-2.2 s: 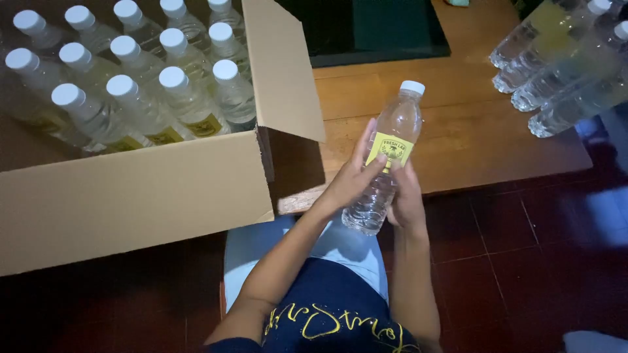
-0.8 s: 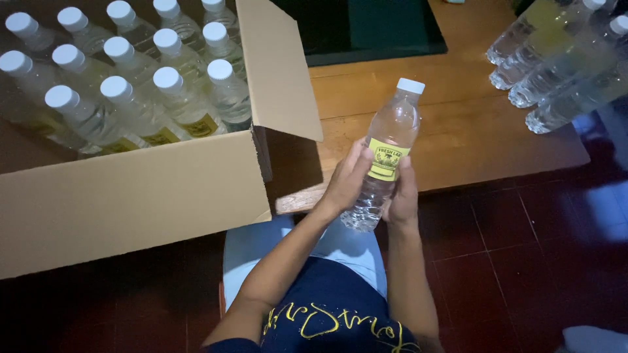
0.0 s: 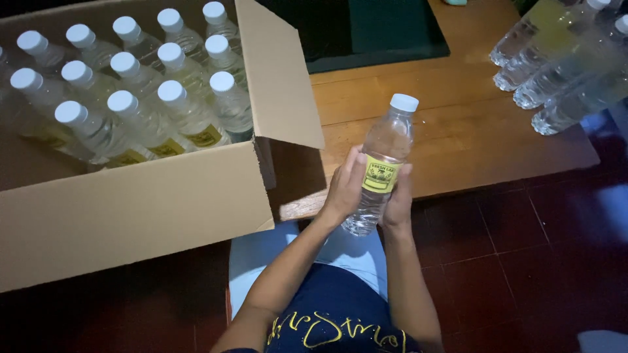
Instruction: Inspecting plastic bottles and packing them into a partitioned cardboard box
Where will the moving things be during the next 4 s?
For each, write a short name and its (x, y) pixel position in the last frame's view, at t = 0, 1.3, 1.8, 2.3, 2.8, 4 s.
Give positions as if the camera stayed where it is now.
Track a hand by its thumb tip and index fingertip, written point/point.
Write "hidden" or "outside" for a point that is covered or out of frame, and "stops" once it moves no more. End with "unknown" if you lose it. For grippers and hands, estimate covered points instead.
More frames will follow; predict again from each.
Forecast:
clear bottle with yellow label: (382, 169) (379, 165) (368, 162) (368, 163) (368, 166) (377, 165)
left hand: (363, 156)/(375, 150) (377, 157)/(369, 136) (349, 150)/(359, 137) (373, 170)/(352, 131) (359, 158)/(356, 134) (381, 164)/(366, 129)
right hand: (390, 161)/(377, 154) (406, 152)/(375, 145) (388, 154)/(370, 147) (388, 156)/(362, 148) (358, 165)/(365, 150) (382, 155)/(377, 140)

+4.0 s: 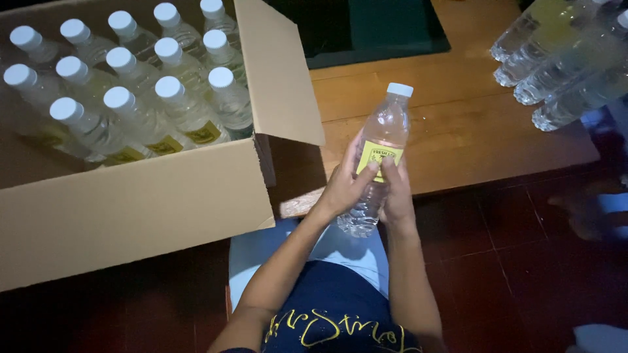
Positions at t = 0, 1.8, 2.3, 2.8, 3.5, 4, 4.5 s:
clear bottle with yellow label: (379, 161) (387, 198) (95, 103) (81, 16) hidden hidden hidden
left hand: (383, 160)/(367, 125) (377, 249)/(380, 157) (88, 172)/(111, 59) outside (23, 101)/(25, 92) (122, 6)/outside (536, 57)/(540, 50)

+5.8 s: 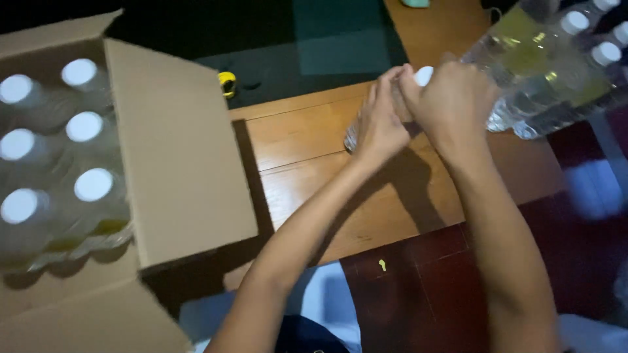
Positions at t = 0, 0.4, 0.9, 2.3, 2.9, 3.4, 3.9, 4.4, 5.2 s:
clear bottle with blue label: (392, 110) (356, 100) (348, 97) (350, 100) (343, 99) (346, 98) (345, 101) (349, 112) (367, 180)
left hand: (423, 122)/(404, 69) (376, 112)/(354, 62) (373, 105)/(356, 70) (373, 109)/(357, 73) (369, 110)/(356, 74) (365, 114)/(355, 75) (369, 108)/(355, 71) (321, 107)/(336, 86) (358, 190)/(352, 169)
right hand: (408, 66)/(444, 88) (346, 60)/(386, 57) (356, 87)/(352, 71) (378, 79)/(351, 76) (341, 81)/(371, 85) (367, 88)/(364, 75) (344, 79)/(385, 84) (377, 114)/(363, 95) (368, 183)/(362, 176)

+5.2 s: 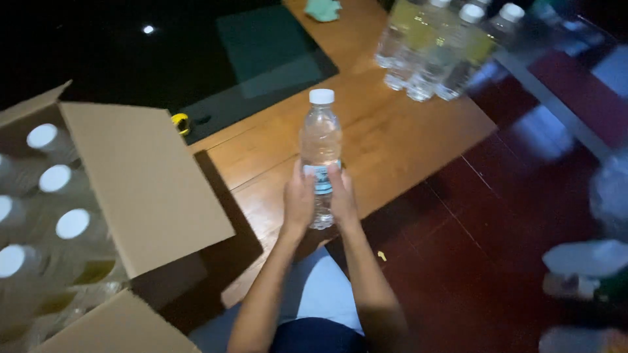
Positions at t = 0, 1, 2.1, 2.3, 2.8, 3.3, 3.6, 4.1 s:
clear bottle with blue label: (321, 162) (316, 183) (313, 191) (315, 190) (324, 193) (332, 191) (330, 190) (327, 189)
left hand: (312, 168)/(306, 157) (321, 209)/(304, 174) (309, 216)/(292, 173) (308, 216)/(302, 182) (302, 218)/(308, 189) (311, 224)/(304, 190) (309, 223)/(294, 183) (300, 221)/(293, 182)
right hand: (320, 162)/(317, 162) (344, 193)/(337, 180) (328, 210)/(327, 182) (323, 215)/(329, 186) (341, 210)/(330, 182) (320, 218)/(318, 189) (335, 215)/(309, 199) (323, 222)/(315, 197)

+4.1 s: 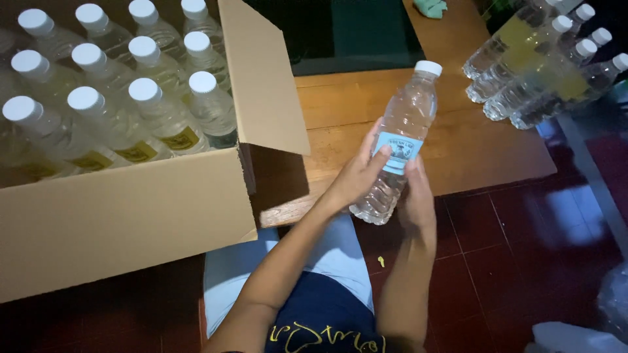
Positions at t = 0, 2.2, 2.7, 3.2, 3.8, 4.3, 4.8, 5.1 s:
clear bottle with blue label: (400, 145) (416, 179) outside outside outside hidden hidden hidden
left hand: (391, 146)/(385, 119) (354, 249)/(375, 150) outside outside outside (6, 28)/(20, 2) (474, 67)/(486, 61) (545, 79)/(569, 57)

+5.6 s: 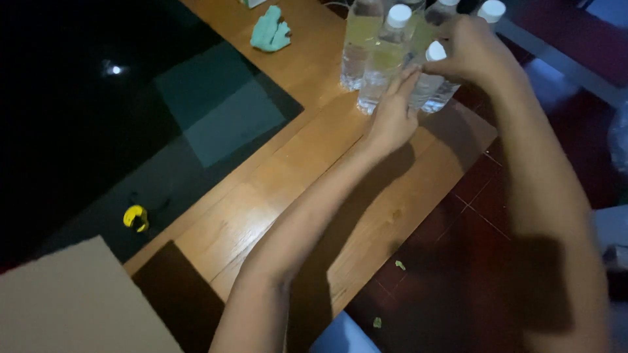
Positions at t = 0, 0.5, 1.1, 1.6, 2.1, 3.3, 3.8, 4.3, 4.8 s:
clear bottle with blue label: (420, 83) (327, 152) (282, 174) (284, 182) (289, 182) (290, 187) (292, 187) (290, 220) (294, 245)
left hand: (409, 108)/(420, 69) (333, 188)/(281, 145) (274, 231)/(228, 201) (266, 241)/(238, 202) (266, 244)/(241, 198) (270, 243)/(246, 200) (254, 269)/(239, 225) (242, 297)/(236, 258) (241, 350)/(229, 303)
right hand: (423, 66)/(437, 58) (284, 144)/(333, 148) (205, 202)/(247, 181) (241, 242)/(217, 239) (241, 235)/(214, 239) (226, 227)/(263, 225) (300, 206)/(276, 186) (285, 257)/(269, 244) (260, 330)/(257, 293)

